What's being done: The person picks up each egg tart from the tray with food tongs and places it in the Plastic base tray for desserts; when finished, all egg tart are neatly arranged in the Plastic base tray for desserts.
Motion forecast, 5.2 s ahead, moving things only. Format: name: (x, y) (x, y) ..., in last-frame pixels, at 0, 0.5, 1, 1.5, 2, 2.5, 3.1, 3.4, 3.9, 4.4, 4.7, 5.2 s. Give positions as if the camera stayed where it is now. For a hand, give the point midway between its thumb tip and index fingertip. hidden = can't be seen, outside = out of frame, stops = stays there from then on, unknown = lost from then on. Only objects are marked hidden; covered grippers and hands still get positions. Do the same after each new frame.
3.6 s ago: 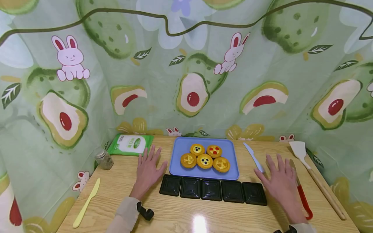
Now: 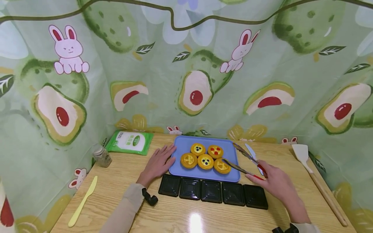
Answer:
red-handled metal tongs: (253, 168) (245, 174) (241, 175) (241, 175) (241, 175) (244, 174) (240, 175) (226, 177) (206, 180) (196, 185) stops
egg tart with yellow fruit: (222, 166) (222, 166) (222, 166) (222, 165) (222, 166) (224, 164) (217, 163) (202, 167) (180, 173) (170, 182) stops
right hand: (251, 169) (243, 176) (242, 180) (241, 180) (242, 180) (244, 179) (239, 179) (226, 181) (207, 184) (197, 189) stops

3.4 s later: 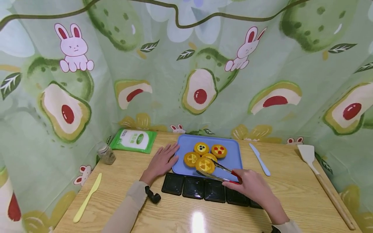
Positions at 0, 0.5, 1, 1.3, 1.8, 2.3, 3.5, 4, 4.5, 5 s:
red-handled metal tongs: (230, 177) (210, 180) (199, 184) (199, 184) (199, 184) (205, 179) (237, 159) (239, 161) stops
egg tart with yellow fruit: (205, 166) (184, 172) (173, 180) stops
right hand: (230, 181) (210, 183) (201, 188) (200, 188) (201, 187) (205, 183) (236, 164) (239, 166) stops

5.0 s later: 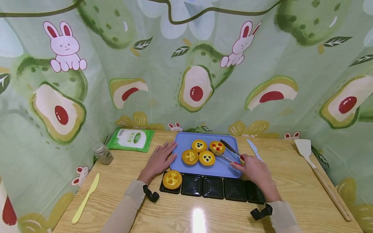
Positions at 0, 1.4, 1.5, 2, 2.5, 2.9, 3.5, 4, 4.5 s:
red-handled metal tongs: (236, 159) (235, 161) (235, 161) (236, 159) (238, 157) (237, 160) (230, 171) (223, 178) (218, 186)
egg tart with red berries: (217, 148) (217, 148) (217, 148) (219, 146) (219, 143) (216, 145) (207, 156) (197, 167) (193, 180)
right hand: (236, 163) (233, 165) (234, 165) (235, 163) (235, 160) (234, 162) (228, 175) (221, 182) (220, 190)

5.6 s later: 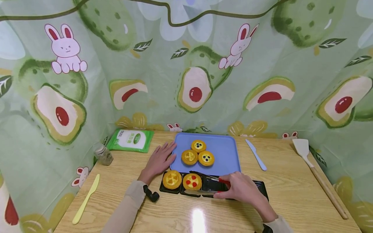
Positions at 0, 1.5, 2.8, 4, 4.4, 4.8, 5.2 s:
red-handled metal tongs: (217, 186) (228, 168) (227, 172) (225, 171) (225, 171) (227, 170) (230, 171)
right hand: (219, 191) (227, 171) (227, 175) (225, 175) (226, 175) (228, 174) (229, 174)

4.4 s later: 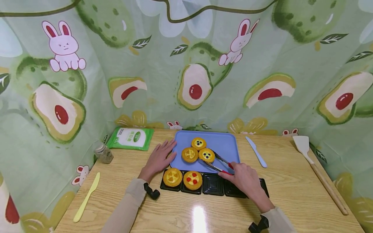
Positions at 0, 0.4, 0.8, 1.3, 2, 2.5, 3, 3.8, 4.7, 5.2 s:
red-handled metal tongs: (225, 168) (228, 168) (231, 168) (233, 172) (240, 188) (240, 197) (239, 197) (240, 196) (237, 178) (236, 169)
egg tart with blueberries: (206, 155) (209, 154) (211, 154) (211, 157) (216, 172) (216, 181) stops
right hand: (226, 172) (228, 172) (230, 171) (232, 176) (238, 192) (238, 199) (237, 198) (239, 199) (235, 182) (234, 173)

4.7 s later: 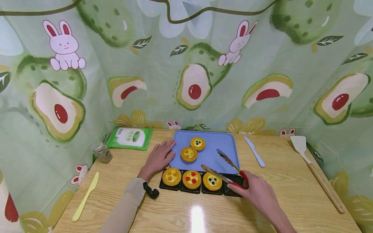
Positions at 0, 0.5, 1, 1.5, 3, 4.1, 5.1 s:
red-handled metal tongs: (236, 177) (234, 169) (229, 161) (221, 156) (217, 155) (226, 156) (243, 169)
egg tart with blueberries: (198, 144) (198, 144) (198, 144) (198, 144) (199, 143) (207, 143) (220, 152)
right hand: (234, 181) (233, 172) (228, 165) (222, 160) (218, 159) (226, 161) (240, 172)

